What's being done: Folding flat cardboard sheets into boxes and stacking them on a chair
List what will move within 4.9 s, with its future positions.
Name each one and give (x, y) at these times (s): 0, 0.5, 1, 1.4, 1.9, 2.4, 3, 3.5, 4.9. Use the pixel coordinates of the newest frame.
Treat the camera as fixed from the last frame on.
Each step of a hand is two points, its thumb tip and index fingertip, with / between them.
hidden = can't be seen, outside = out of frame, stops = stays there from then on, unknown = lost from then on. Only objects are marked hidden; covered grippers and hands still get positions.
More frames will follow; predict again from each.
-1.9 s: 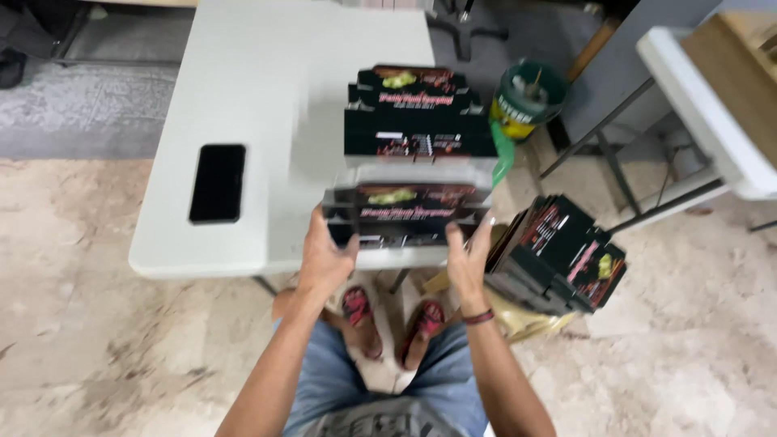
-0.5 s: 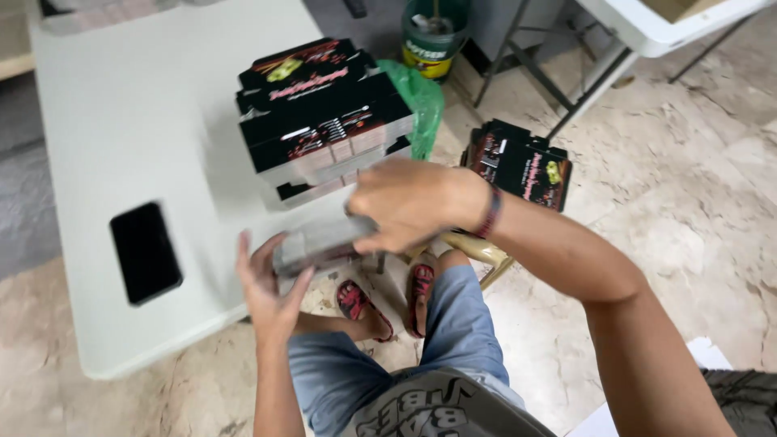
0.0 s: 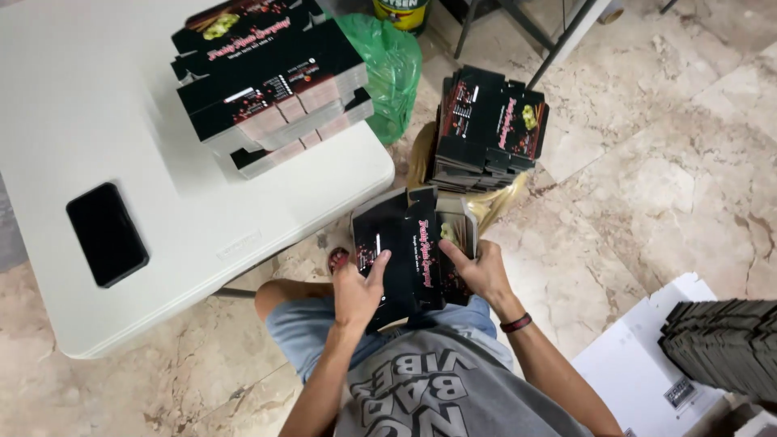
bundle of flat black printed cartons: (410, 257) (388, 295) (359, 338) (350, 353) stops
left hand: (386, 261)/(372, 266) (362, 292)/(350, 301) (320, 343)/(312, 328) (311, 289)/(314, 309) (284, 302)/(297, 321) (269, 314)/(291, 335) (269, 319)/(291, 346) stops
right hand: (440, 247)/(461, 269) (403, 231)/(409, 228) (352, 282)/(384, 276) (331, 317)/(363, 296) (325, 331)/(354, 304) (390, 328)/(374, 321) (393, 338)/(379, 331) (381, 330)/(360, 315) (379, 337)/(358, 318)

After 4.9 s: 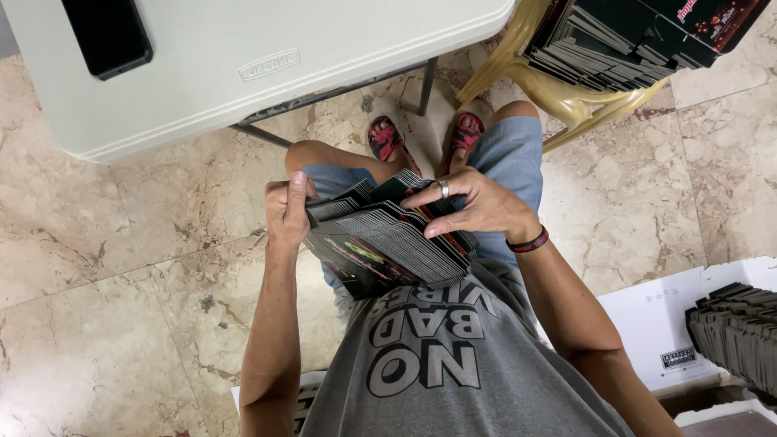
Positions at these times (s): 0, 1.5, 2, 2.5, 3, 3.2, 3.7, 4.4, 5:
right hand: (426, 234)/(406, 204) (418, 232)/(401, 199) (418, 235)/(403, 196) (416, 223)/(400, 196) (414, 233)/(402, 194) (416, 211)/(399, 197) (409, 243)/(398, 200) (407, 239)/(393, 201) (404, 231)/(394, 196)

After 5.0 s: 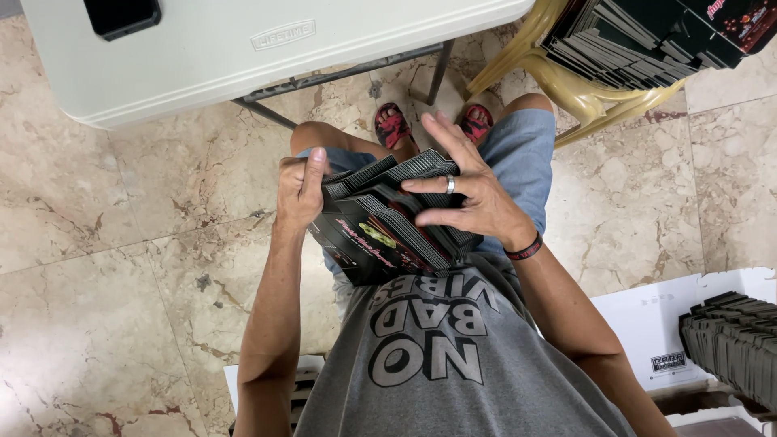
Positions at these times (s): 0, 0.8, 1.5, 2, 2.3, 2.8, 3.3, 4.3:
left hand: (318, 153)/(335, 177) (318, 153)/(335, 182) (319, 153)/(335, 178) (317, 153)/(335, 181) (319, 153)/(334, 179) (319, 154)/(336, 179) (335, 130)/(344, 157) (356, 186)/(354, 135)
right hand: (412, 219)/(405, 182) (409, 231)/(401, 192) (410, 224)/(400, 191) (411, 221)/(394, 198) (407, 237)/(397, 198) (408, 226)/(398, 199) (420, 227)/(418, 218) outside

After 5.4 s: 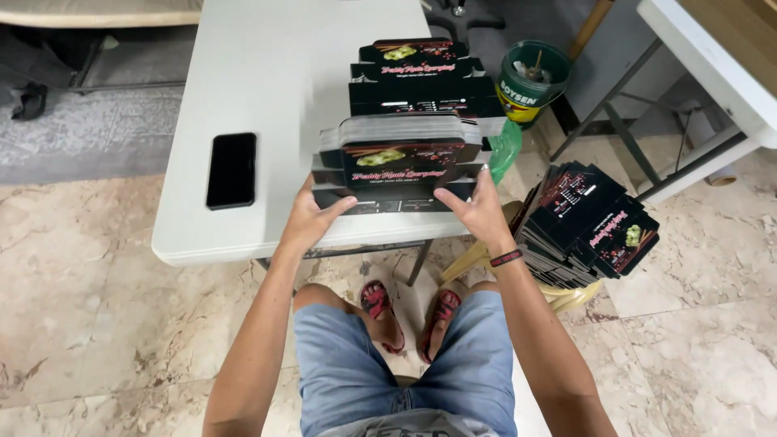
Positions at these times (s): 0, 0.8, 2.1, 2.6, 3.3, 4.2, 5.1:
bundle of flat black printed cartons: (401, 168) (394, 180) (433, 44) (440, 41) (425, 71) (434, 59) (437, 58)
left hand: (355, 202)/(337, 173) (352, 200)/(343, 180) outside outside (369, 45)/(345, 42) (410, 128)/(371, 86) (405, 124)/(370, 97)
right hand: (444, 193)/(467, 156) (362, 167)/(368, 90) (474, 113)/(451, 128) (522, 115)/(511, 133) (485, 37)/(489, 42) (477, 125)/(503, 78) (476, 113)/(503, 77)

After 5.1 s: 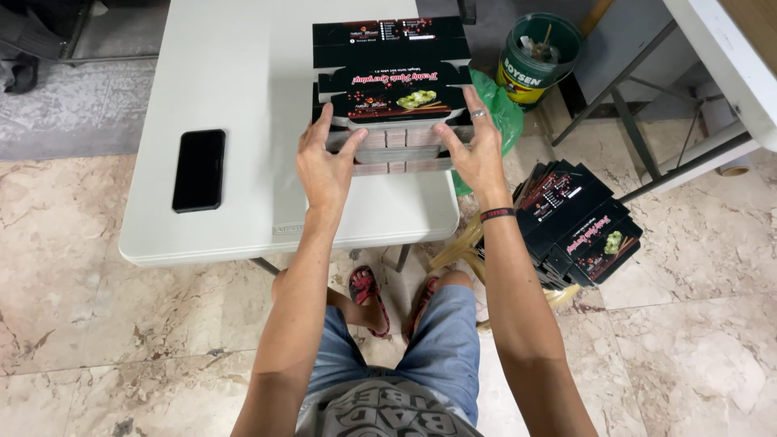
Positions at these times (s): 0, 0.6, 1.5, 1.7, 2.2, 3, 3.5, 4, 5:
bundle of flat black printed cartons: (574, 225) (574, 225) (570, 226) (566, 227) (568, 228) (569, 229) (580, 224) (484, 264) (345, 198)
left hand: (365, 136)/(327, 108) (364, 139)/(321, 107) (533, 249)/(515, 213) (529, 246)/(512, 215) (527, 249)/(511, 220) (526, 245)/(509, 218) (530, 244)/(507, 216) (416, 257)/(396, 195) (316, 206)/(260, 160)
right hand: (435, 128)/(465, 90) (439, 134)/(471, 95) (594, 244)/(603, 257) (593, 248)/(597, 264) (599, 249)/(608, 263) (600, 247)/(606, 262) (614, 221)/(607, 239) (506, 272)/(533, 267) (399, 140)/(399, 130)

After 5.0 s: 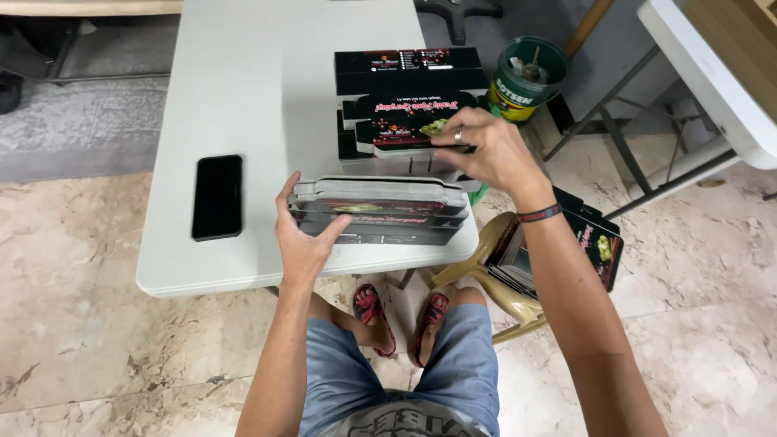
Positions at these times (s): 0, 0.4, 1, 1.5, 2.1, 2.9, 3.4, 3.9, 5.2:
bundle of flat black printed cartons: (380, 211) (378, 210) (377, 207) (381, 199) (377, 201) (380, 237) (401, 315) (384, 384) (364, 406)
left hand: (353, 220)/(296, 176) (351, 215)/(296, 176) (344, 211)/(307, 183) (339, 226)/(309, 196) (344, 220)/(311, 193) (305, 256)/(257, 206) (377, 308)/(353, 320) (373, 358)/(356, 370) (334, 323)/(330, 345)
right hand: (435, 155)/(436, 146) (432, 148)/(432, 141) (421, 223)/(453, 176) (474, 214)/(482, 199) (437, 148)/(392, 107) (369, 235)/(414, 216) (429, 311)/(451, 332) (404, 332)/(418, 295) (356, 371)/(384, 350)

